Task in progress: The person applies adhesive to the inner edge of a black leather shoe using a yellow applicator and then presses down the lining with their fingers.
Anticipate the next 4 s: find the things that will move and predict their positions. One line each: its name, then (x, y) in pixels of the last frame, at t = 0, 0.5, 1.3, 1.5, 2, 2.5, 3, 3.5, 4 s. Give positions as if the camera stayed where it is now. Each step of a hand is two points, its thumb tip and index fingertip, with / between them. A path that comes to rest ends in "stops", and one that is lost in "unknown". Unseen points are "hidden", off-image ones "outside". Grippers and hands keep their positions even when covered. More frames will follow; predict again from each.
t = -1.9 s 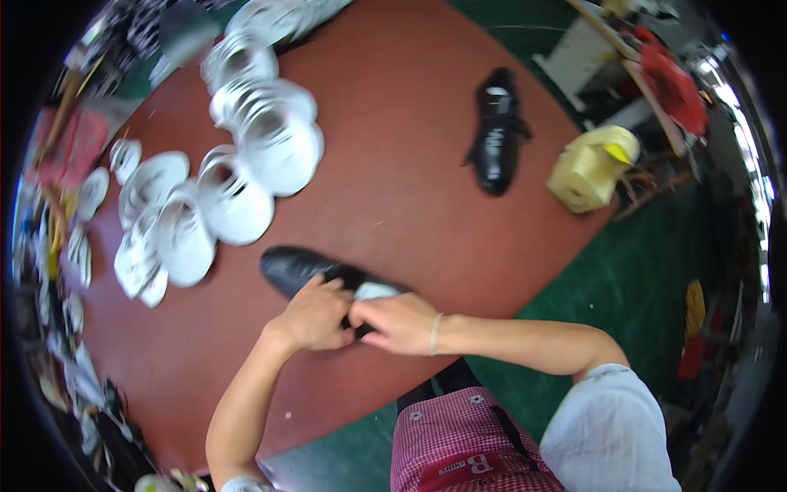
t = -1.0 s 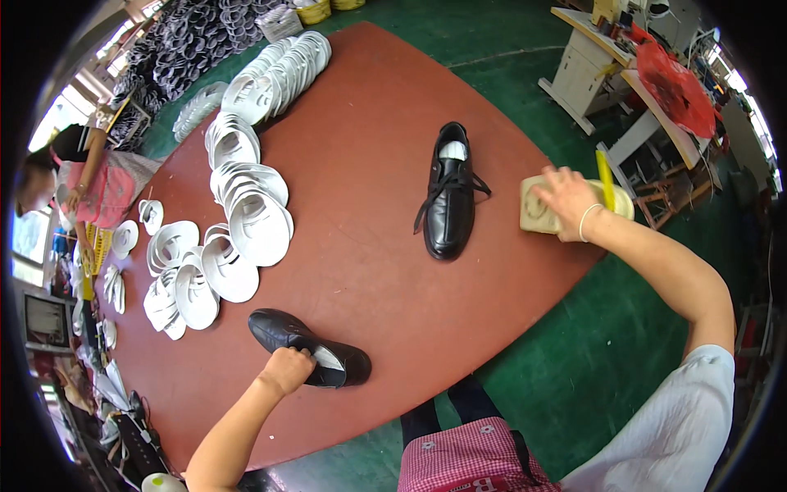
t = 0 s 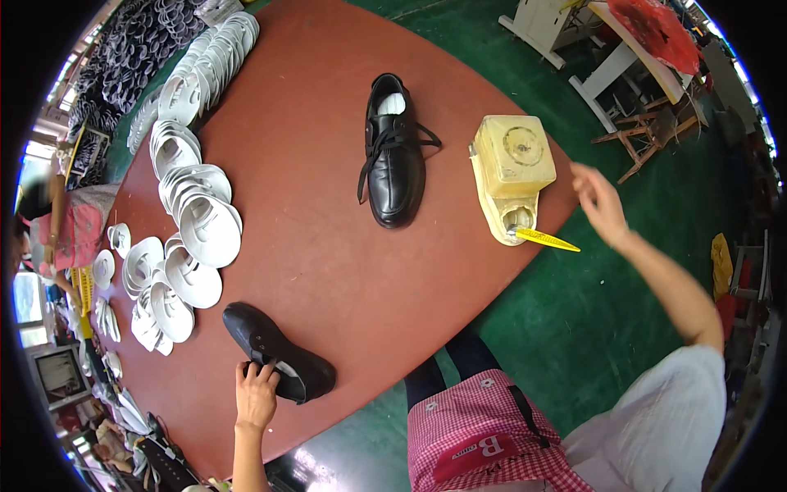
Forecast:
black leather shoe without laces: (279, 353) (277, 356) (278, 348) (280, 347) (281, 345) (277, 333) (276, 332) (276, 345) (274, 348)
yellow glue brush: (544, 239) (551, 237) (582, 222) (582, 221) (343, 377) (306, 394) (306, 383) (304, 364) (298, 372)
left hand: (273, 384)/(275, 375) (276, 380)/(260, 369) (286, 374)/(272, 366) (289, 373)/(286, 370) (283, 377)/(285, 357) (282, 377)/(287, 358) (282, 376)/(289, 364) (276, 382)/(278, 369) (283, 384)/(282, 381)
right hand: (564, 205)/(564, 167) (542, 238)/(549, 233) (581, 225)/(571, 214) (588, 223)/(581, 212) (345, 350)/(329, 362) (304, 374)/(287, 381) (308, 367)/(294, 369) (307, 363)/(304, 358) (286, 381)/(290, 371)

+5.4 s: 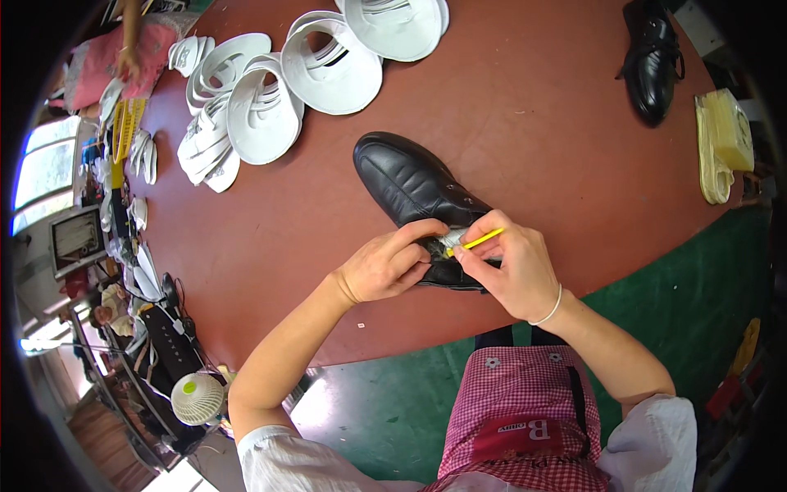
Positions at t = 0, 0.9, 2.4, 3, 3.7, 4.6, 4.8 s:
black leather shoe without laces: (433, 207) (438, 204) (425, 224) (423, 214) (443, 190) (441, 222) (445, 234)
yellow glue brush: (473, 242) (479, 263) (467, 251) (467, 247) (479, 233) (749, 249) (737, 190)
left hand: (421, 265)/(418, 261) (420, 266)/(433, 247) (410, 292)/(418, 283) (416, 290)/(416, 284) (456, 248)/(457, 240) (406, 263)/(442, 231) (402, 269)/(444, 232)
right hand: (460, 247)/(475, 235) (460, 276)/(476, 260) (452, 252)/(466, 248) (457, 257)/(472, 240) (481, 243)/(495, 220) (736, 227)/(735, 227) (726, 175)/(731, 178)

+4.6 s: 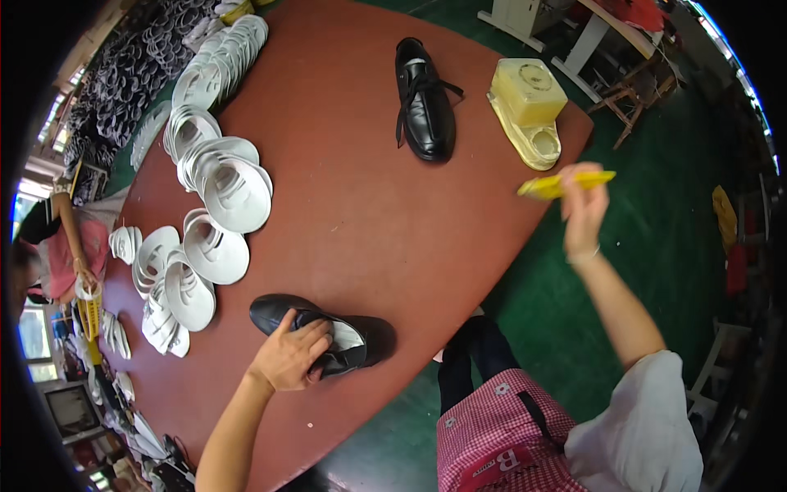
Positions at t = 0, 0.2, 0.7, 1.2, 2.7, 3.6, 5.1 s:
black leather shoe without laces: (325, 333) (332, 340) (323, 328) (323, 338) (314, 338) (316, 347) (312, 336)
yellow glue brush: (566, 184) (564, 137) (545, 135) (545, 135) (545, 135) (545, 135) (327, 354)
left hand: (315, 371)/(326, 340) (315, 376)/(329, 339) (317, 373)/(331, 334) (306, 370)/(306, 336) (321, 378)/(314, 363) (301, 389)/(304, 390) (334, 380)/(327, 385)
right hand: (564, 174)/(566, 174) (556, 132)/(565, 129) (374, 392)/(352, 379) (375, 366)/(367, 356) (335, 363)/(337, 364) (524, 217)/(539, 201) (330, 360)/(332, 348)

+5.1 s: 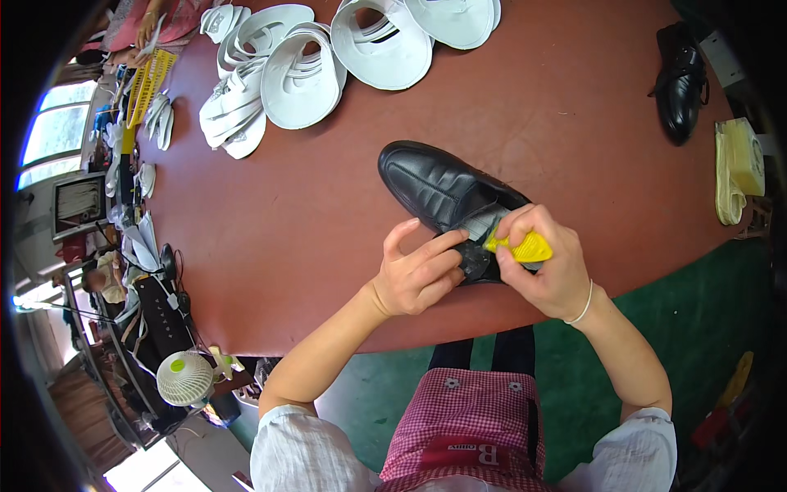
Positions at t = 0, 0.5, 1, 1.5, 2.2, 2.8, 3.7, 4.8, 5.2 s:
black leather shoe without laces: (462, 207) (475, 222) (487, 215) (480, 214) (480, 215) (481, 208) (371, 259) (369, 248) (373, 251)
yellow glue brush: (516, 247) (708, 253) (750, 201) stops
left hand: (455, 274)/(448, 277) (446, 251)/(463, 239) (436, 236)/(468, 213) (445, 245)/(482, 228) (459, 256)/(459, 254) (459, 258)/(466, 250) (415, 290)/(409, 283) (433, 267)/(428, 255) (437, 265)/(429, 256)
right hand: (499, 253)/(521, 243) (730, 250)/(724, 247) (748, 215)/(751, 208) (470, 262)/(461, 250) (520, 284)/(521, 280) (517, 274)/(526, 273) (436, 279)/(438, 271) (455, 253)/(446, 256) (465, 252)/(449, 244)

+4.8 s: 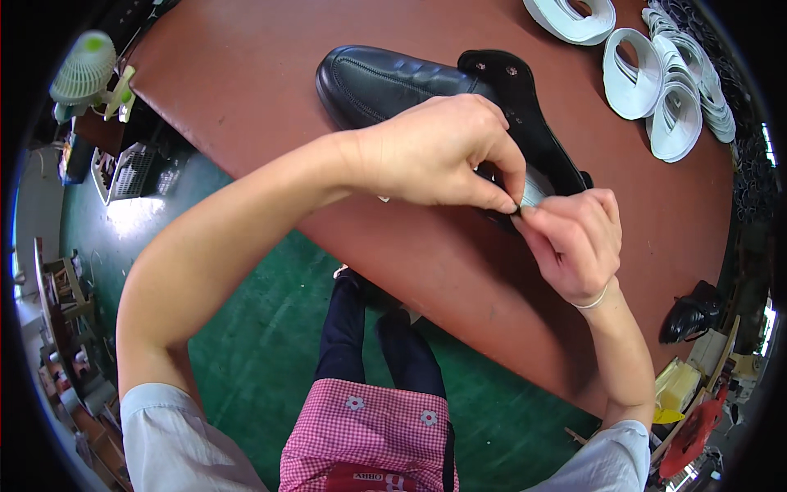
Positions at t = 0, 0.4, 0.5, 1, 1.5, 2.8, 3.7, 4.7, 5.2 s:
black leather shoe without laces: (461, 123) (458, 129) (455, 124) (454, 127) (459, 128) (446, 131) (471, 139) stops
left hand: (499, 210)/(500, 196) (503, 213)/(504, 197) (504, 212)/(502, 198) (509, 214)/(509, 204) (509, 218)/(508, 206) (502, 229)/(500, 220) (503, 130)/(523, 102) (468, 219)/(477, 206) (468, 222)/(474, 216)
right hand: (522, 223)/(531, 215) (534, 232)/(530, 209) (531, 231)/(531, 211) (538, 213)/(536, 207) (540, 211)/(536, 207) (532, 232)/(534, 223) (568, 166)/(576, 159) (498, 239)/(506, 219) (504, 240)/(510, 229)

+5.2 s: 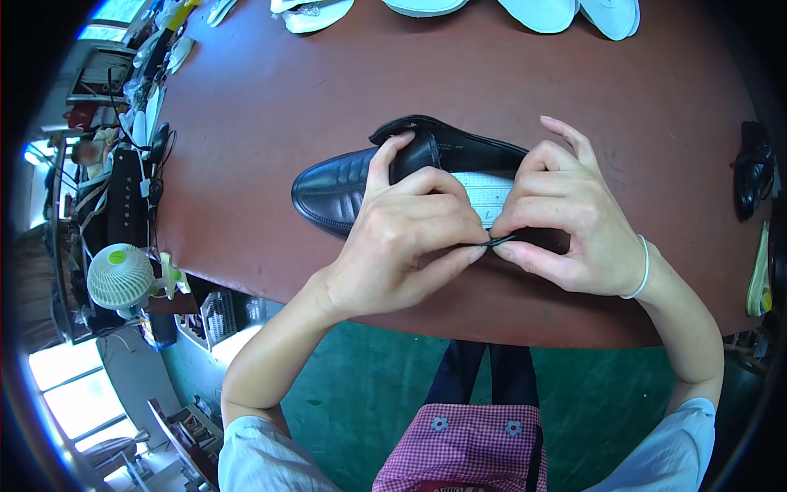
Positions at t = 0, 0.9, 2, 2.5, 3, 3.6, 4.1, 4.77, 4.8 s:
black leather shoe without laces: (430, 182) (428, 184) (430, 184) (430, 187) (433, 180) (399, 354) (300, 440) (279, 347) (267, 335)
left hand: (472, 252)/(474, 244) (476, 242)/(480, 235) (475, 240)/(477, 232) (480, 245)/(481, 230) (473, 249)/(475, 234) (405, 340)/(421, 298) (318, 446)/(344, 409) (280, 311)/(313, 304) (264, 296)/(297, 290)
right hand: (513, 248)/(512, 236) (517, 242)/(517, 234) (516, 242)/(518, 234) (516, 247)/(510, 231) (505, 250)/(503, 237) (513, 340)/(472, 247) (393, 449)/(370, 454) (284, 312)/(259, 285) (266, 296)/(245, 270)

